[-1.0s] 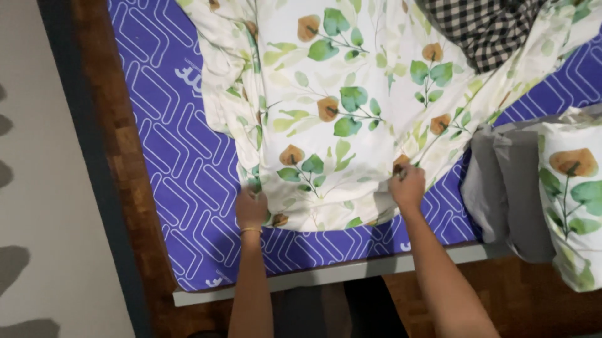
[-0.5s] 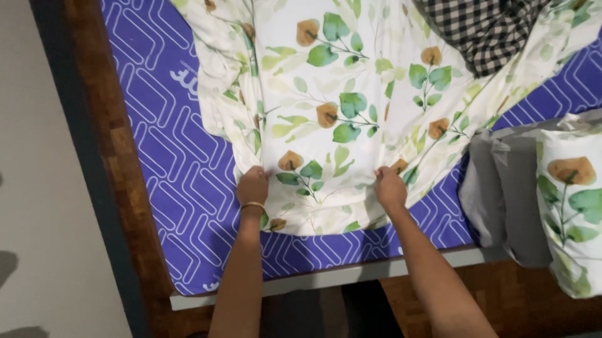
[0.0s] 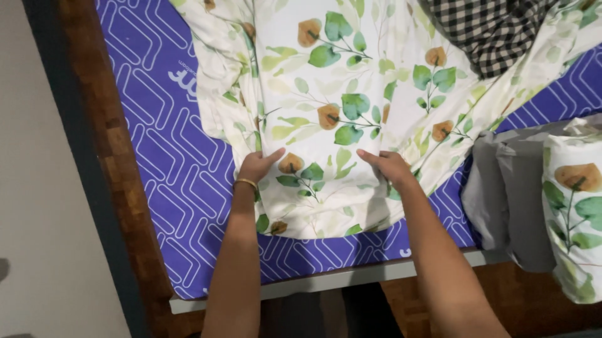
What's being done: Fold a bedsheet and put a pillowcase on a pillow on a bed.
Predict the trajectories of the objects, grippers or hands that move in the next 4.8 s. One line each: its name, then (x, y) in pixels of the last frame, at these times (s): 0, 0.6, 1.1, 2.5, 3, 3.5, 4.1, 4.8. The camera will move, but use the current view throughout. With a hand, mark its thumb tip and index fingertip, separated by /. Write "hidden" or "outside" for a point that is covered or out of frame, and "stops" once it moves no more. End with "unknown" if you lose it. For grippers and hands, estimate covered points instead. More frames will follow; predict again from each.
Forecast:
pillow in leaf-print pillowcase: (322, 91) (331, 44) (337, 26) (333, 37) (332, 44) (327, 60) (322, 79) (317, 79)
left hand: (284, 152)/(268, 163) (283, 121)/(261, 126) (286, 94)/(262, 108) (253, 132)/(244, 126) (309, 185)/(295, 160) (305, 192)/(310, 193) (299, 211)/(293, 211) (290, 214)/(286, 211)
right hand: (355, 154)/(370, 158) (385, 117)/(397, 127) (389, 94)/(405, 109) (406, 98)/(397, 103) (398, 105)/(388, 108) (378, 125)/(380, 117) (368, 158)/(385, 147) (358, 200)/(363, 182)

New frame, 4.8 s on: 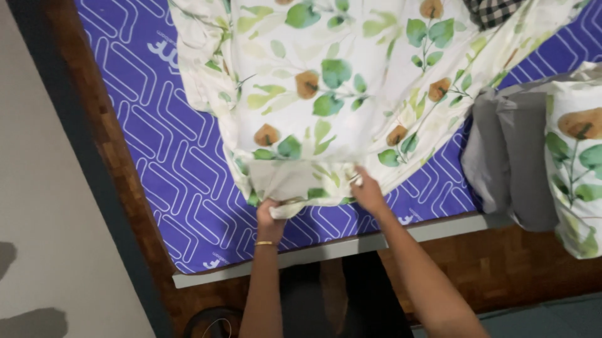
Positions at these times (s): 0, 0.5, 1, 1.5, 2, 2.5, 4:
pillow in leaf-print pillowcase: (307, 62) (310, 66) (313, 64) (310, 69) (313, 45) (300, 14) (314, 96)
left hand: (285, 204)/(281, 200) (255, 210)/(242, 197) (256, 190)/(250, 194) (239, 135)/(232, 143) (241, 89)/(247, 107) (230, 85)/(236, 78) (247, 188)/(267, 175)
right hand: (353, 187)/(359, 169) (367, 219)/(370, 216) (365, 183)/(376, 188) (375, 128)/(369, 156) (360, 99)/(354, 107) (402, 62)/(380, 78) (371, 163)/(358, 162)

